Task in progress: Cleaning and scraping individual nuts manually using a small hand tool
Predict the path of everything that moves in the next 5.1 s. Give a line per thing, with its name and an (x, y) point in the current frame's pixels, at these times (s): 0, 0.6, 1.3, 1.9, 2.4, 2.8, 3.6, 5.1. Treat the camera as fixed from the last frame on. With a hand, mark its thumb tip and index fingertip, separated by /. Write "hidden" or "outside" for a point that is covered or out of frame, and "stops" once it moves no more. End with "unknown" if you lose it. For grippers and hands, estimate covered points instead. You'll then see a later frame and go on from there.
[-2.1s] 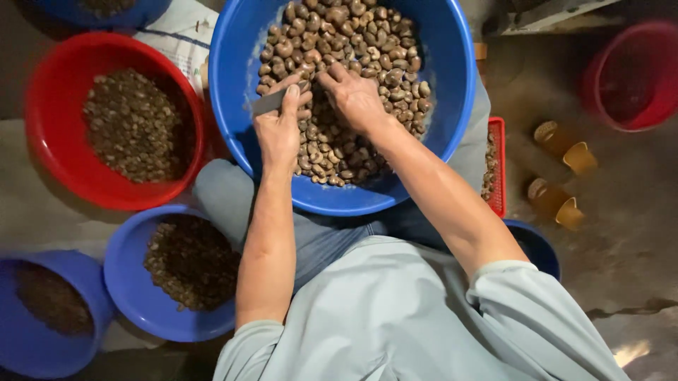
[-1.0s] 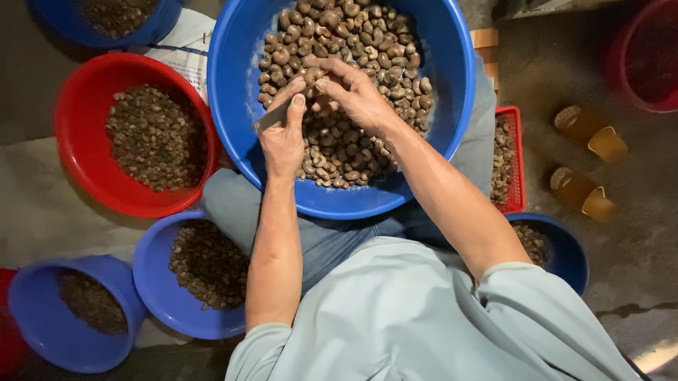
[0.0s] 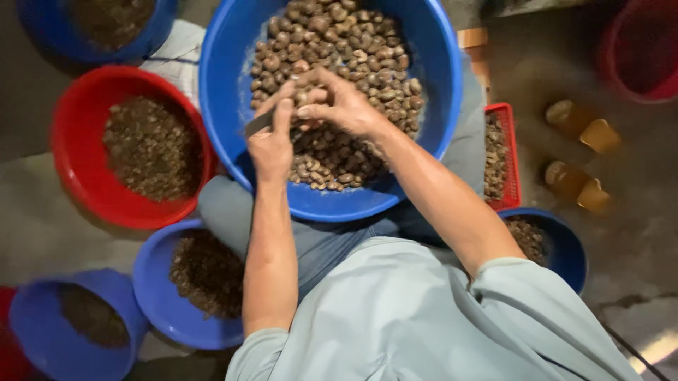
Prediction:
right hand: (301, 110)/(297, 86) (311, 101)/(303, 81) (301, 114)/(307, 80) (301, 113)/(310, 79) (301, 112)/(312, 79) (300, 115)/(308, 92) (308, 94)/(295, 84) (543, 180)/(546, 184)

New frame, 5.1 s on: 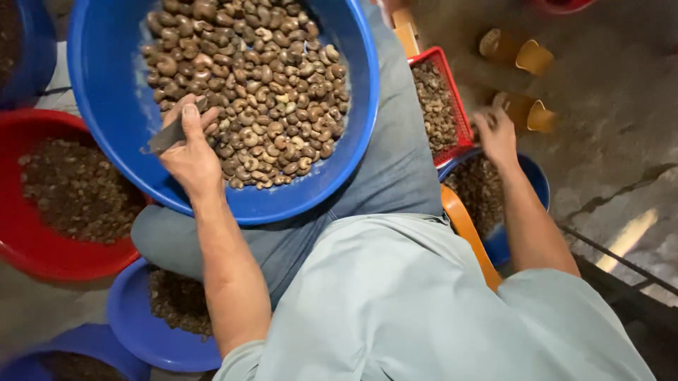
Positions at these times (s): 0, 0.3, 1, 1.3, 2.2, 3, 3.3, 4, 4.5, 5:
small dark scraping knife: (173, 131) (172, 133) (129, 151) (131, 148) (177, 126) (180, 130) (182, 128) (175, 132) stops
left hand: (189, 111)/(191, 99) (190, 111)/(192, 102) (134, 125)/(138, 105) (137, 121)/(137, 102) (190, 103)/(195, 91) (195, 104)/(200, 88) (200, 104)/(205, 91) (189, 105)/(195, 90) (186, 104)/(192, 90) (191, 108)/(197, 92)
right hand: (477, 114)/(481, 116) (497, 170)/(501, 168) (225, 98)/(205, 81) (214, 81)/(189, 70) (208, 87)/(205, 82) (220, 100)/(205, 76) (214, 105)/(206, 78) (217, 106)/(212, 79) (216, 108)/(222, 87) (212, 107)/(217, 95)

